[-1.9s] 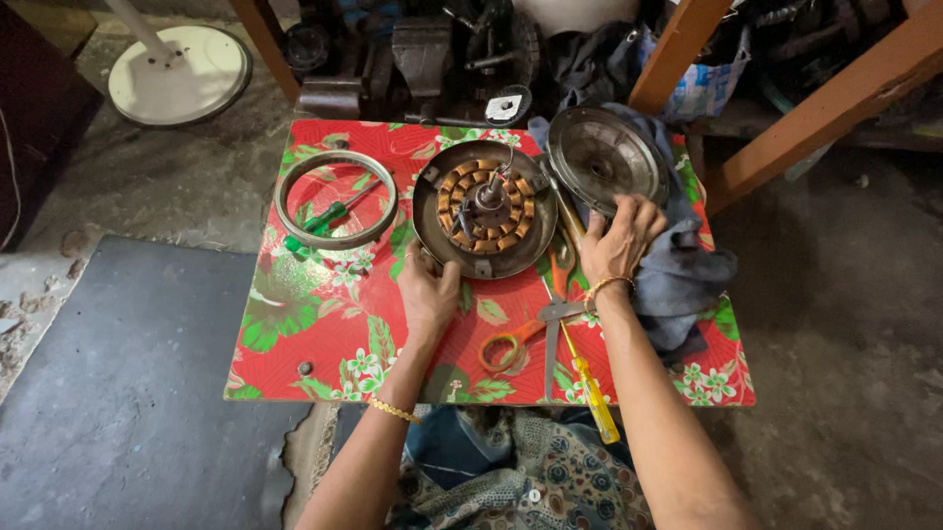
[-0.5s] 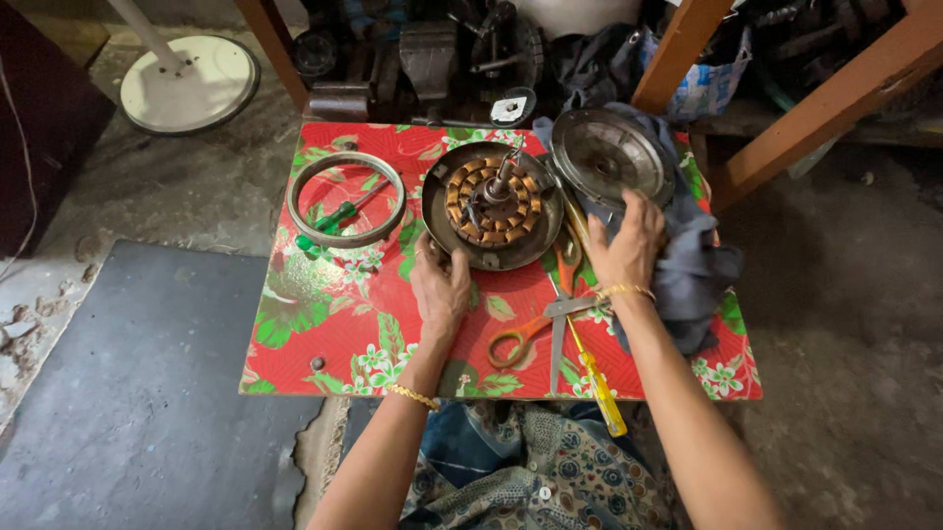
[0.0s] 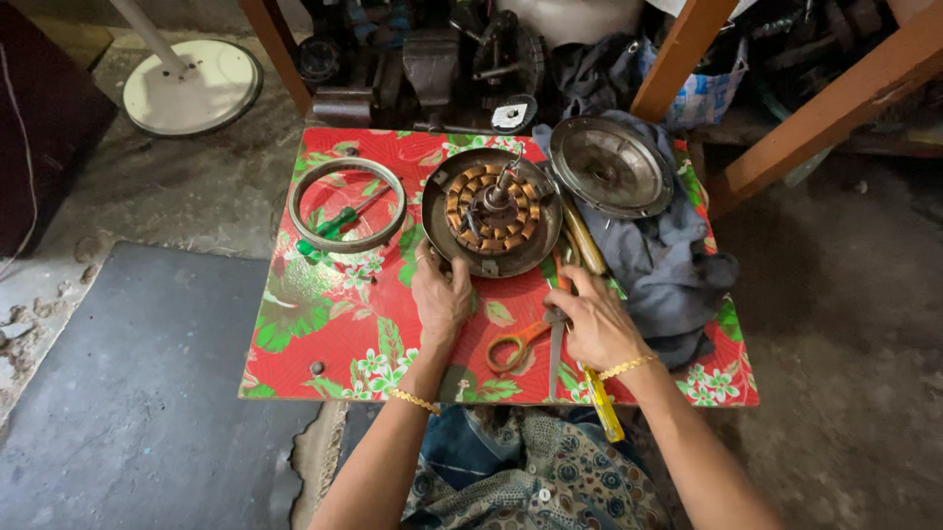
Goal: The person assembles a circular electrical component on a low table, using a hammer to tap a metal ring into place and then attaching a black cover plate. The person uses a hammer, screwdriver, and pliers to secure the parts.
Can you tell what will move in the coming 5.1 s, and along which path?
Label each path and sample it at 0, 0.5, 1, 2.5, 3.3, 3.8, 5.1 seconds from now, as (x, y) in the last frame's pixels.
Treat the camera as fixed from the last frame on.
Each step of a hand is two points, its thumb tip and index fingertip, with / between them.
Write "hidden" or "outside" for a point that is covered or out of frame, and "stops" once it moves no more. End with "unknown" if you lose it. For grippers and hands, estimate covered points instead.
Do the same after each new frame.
round motor housing with copper coils: (492, 212) (492, 212) (492, 212) (487, 210) (491, 230) (494, 235) (493, 240)
orange-handled scissors: (556, 317) (548, 315) (579, 286) (616, 193) (633, 197) stops
left hand: (455, 257)/(431, 236) (456, 257)/(430, 237) (454, 257)/(428, 235) (454, 257)/(409, 213) (432, 265)/(415, 223) (429, 256)/(420, 215) (426, 249)/(418, 230)
right hand: (569, 329)/(550, 302) (565, 328)/(539, 302) (583, 306)/(565, 283) (628, 202)/(649, 191) (658, 228)/(662, 236) (655, 232)/(656, 241) (535, 263)/(546, 238)

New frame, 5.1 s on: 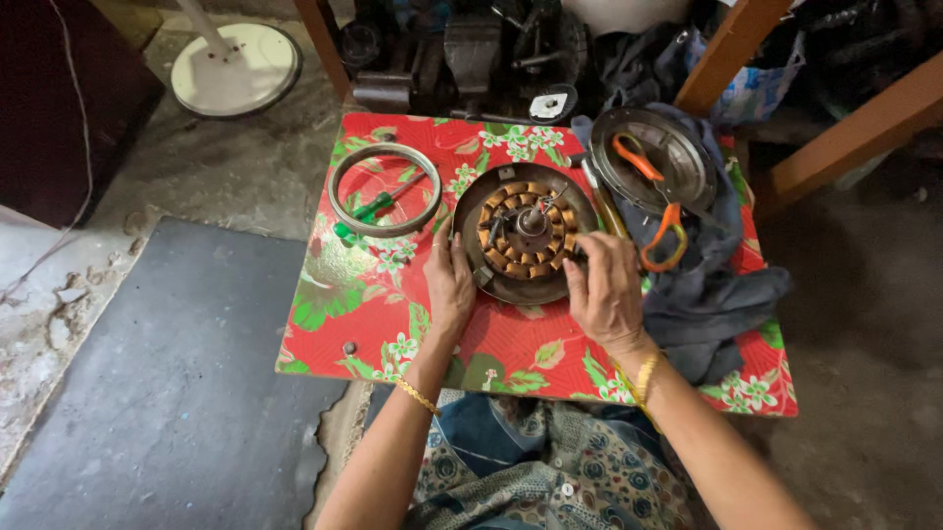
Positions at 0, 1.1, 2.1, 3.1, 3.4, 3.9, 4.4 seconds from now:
left hand: (455, 239)/(448, 219) (458, 225)/(450, 200) (460, 240)/(446, 211) (446, 186)/(455, 193) (450, 183)/(450, 187) (455, 191)/(460, 212) (450, 244)/(445, 237)
right hand: (568, 258)/(580, 234) (585, 247)/(599, 211) (594, 226)/(594, 200) (589, 179)/(587, 177) (586, 168)/(579, 163) (594, 168)/(578, 180) (644, 199)/(586, 197)

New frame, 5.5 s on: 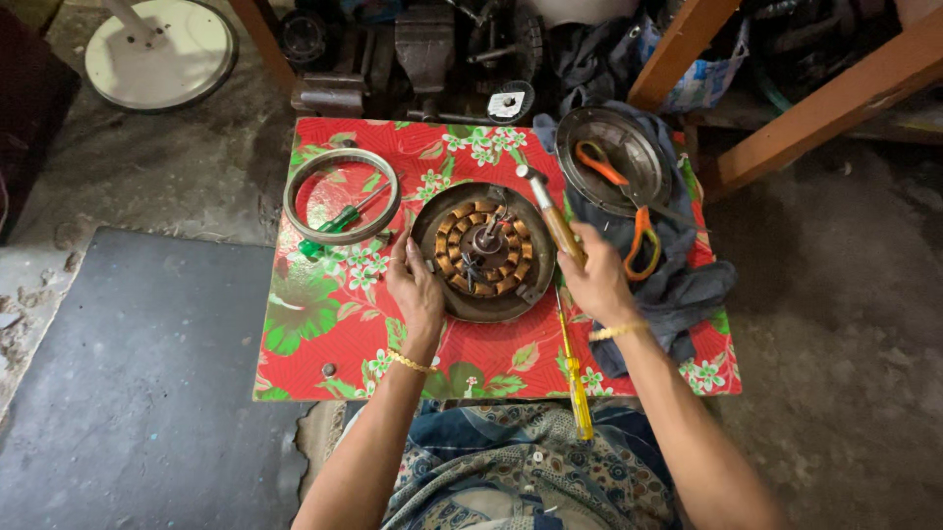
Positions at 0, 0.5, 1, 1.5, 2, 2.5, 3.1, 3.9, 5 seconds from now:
round motor housing with copper coils: (483, 252) (483, 251) (485, 250) (486, 247) (486, 248) (487, 251) (485, 232) (480, 214) (485, 219)
wooden-handled hammer: (556, 221) (561, 236) (565, 248) (586, 260) (567, 258) (569, 258) (599, 258) (586, 257) (595, 251)
left hand: (411, 242)/(411, 231) (409, 242)/(408, 232) (414, 236)/(414, 233) (421, 211)/(418, 210) (420, 212)/(419, 213) (422, 215)/(422, 216) (416, 218)/(406, 209) (418, 208)/(408, 197) (583, 363)/(537, 327)
right hand: (562, 251)/(572, 220) (579, 265)/(570, 252) (576, 271)/(575, 254) (609, 281)/(602, 264) (586, 277)/(584, 259) (588, 272)/(588, 258) (607, 290)/(610, 261) (596, 286)/(596, 258) (599, 285)/(611, 255)

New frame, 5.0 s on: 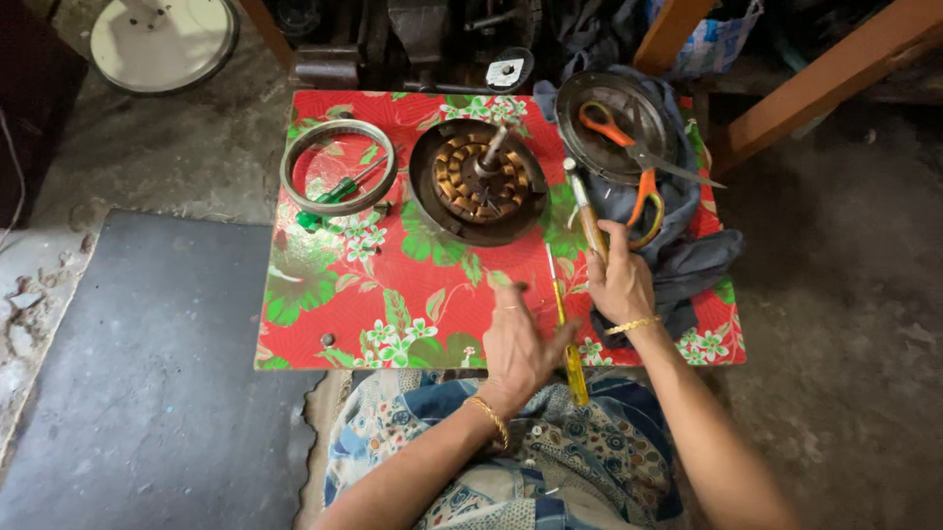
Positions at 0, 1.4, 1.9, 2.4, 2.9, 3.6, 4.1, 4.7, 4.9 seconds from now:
round motor housing with copper coils: (477, 181) (477, 181) (466, 200) (479, 186) (469, 186) stops
wooden-handled hammer: (586, 216) (572, 227) (573, 227) (576, 215) (574, 237) (573, 268) (547, 270) (534, 267) (552, 263)
yellow screwdriver: (567, 336) (328, 291) (325, 287) stops
left hand: (573, 327)/(527, 292) (333, 295)/(325, 280) (403, 144)/(402, 146) (415, 149)/(412, 157) (397, 169)/(403, 163) (401, 205)/(386, 172) (402, 206)/(385, 175) (402, 215)/(385, 181) (403, 215)/(381, 176)
right hand: (590, 251)/(603, 221) (575, 263)/(586, 233) (575, 261)/(589, 235) (577, 244)/(595, 236) (585, 261)/(602, 266) (568, 271)/(556, 273) (552, 269)/(543, 278) (539, 270)/(530, 282) (542, 266)/(535, 279)

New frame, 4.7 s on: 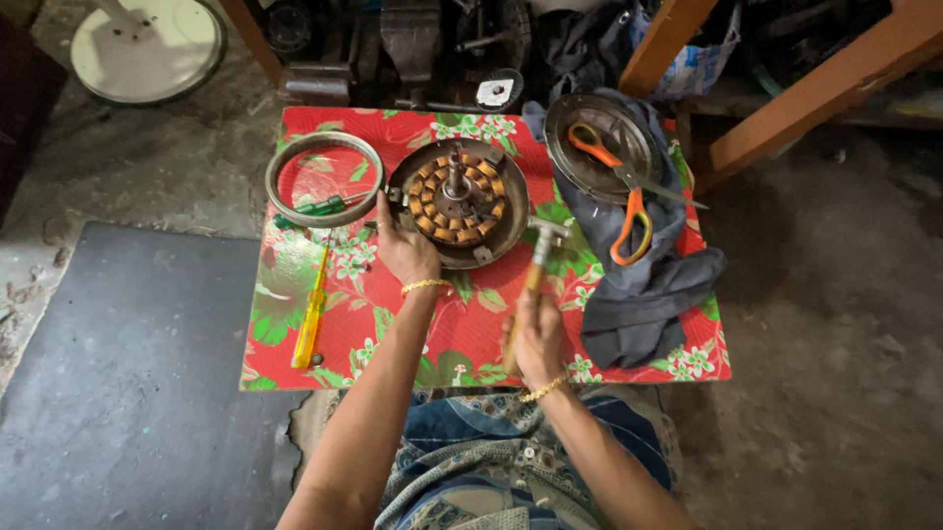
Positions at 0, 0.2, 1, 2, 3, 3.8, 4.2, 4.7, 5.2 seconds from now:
wooden-handled hammer: (530, 286) (548, 282) (549, 270) (549, 202) (560, 199) (563, 197) (560, 203) (564, 198) (571, 183)
left hand: (398, 231)/(380, 197) (398, 232)/(377, 193) (406, 231)/(377, 209) (396, 225)/(378, 196) (397, 213)/(382, 184) (392, 244)/(370, 220) stops
right hand: (535, 289)/(526, 301) (539, 285)/(531, 297) (539, 277)/(532, 288) (543, 211)/(551, 217) (553, 207)/(559, 218) (557, 203)/(559, 212) (557, 206)/(561, 216) (560, 196)/(560, 206) (560, 191)/(563, 206)

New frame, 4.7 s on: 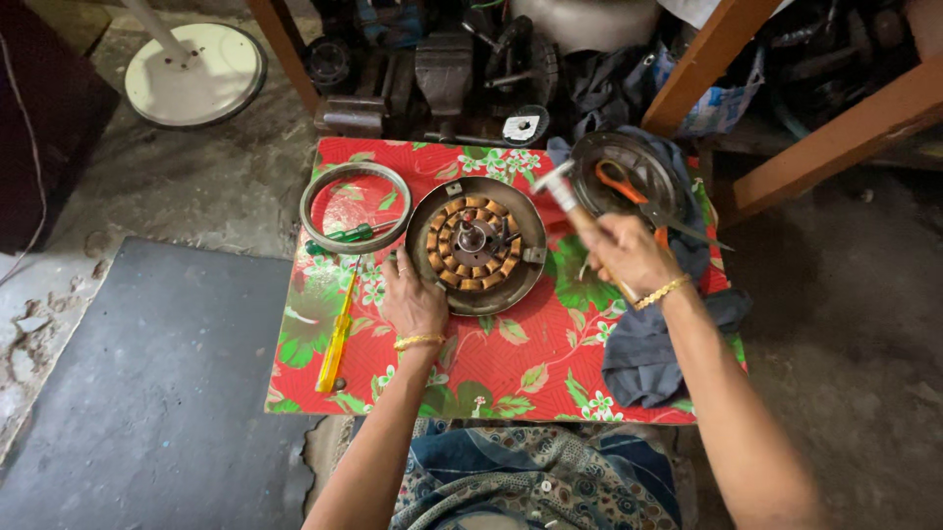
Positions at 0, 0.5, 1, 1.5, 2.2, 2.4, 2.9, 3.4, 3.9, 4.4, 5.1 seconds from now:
wooden-handled hammer: (589, 233) (598, 218) (598, 219) (593, 229) (602, 266) (595, 240) (590, 210) (581, 209) (591, 174) (594, 172) (584, 223)
left hand: (420, 270)/(397, 244) (423, 268)/(400, 244) (420, 274)/(398, 244) (418, 274)/(399, 243) (424, 250)/(409, 214) (421, 242)/(406, 217) (411, 250)/(402, 227) (419, 253)/(401, 231) (419, 251)/(401, 232) (416, 255)/(399, 233) (419, 262)/(404, 234)
right hand: (585, 231)/(585, 240) (586, 226)/(588, 240) (584, 228)/(589, 243) (585, 237)/(589, 249) (594, 275)/(592, 277) (589, 251)/(587, 250) (585, 215)/(587, 225) (573, 210)/(586, 221) (586, 175)/(594, 163) (583, 170)/(585, 147) (576, 215)/(575, 195)

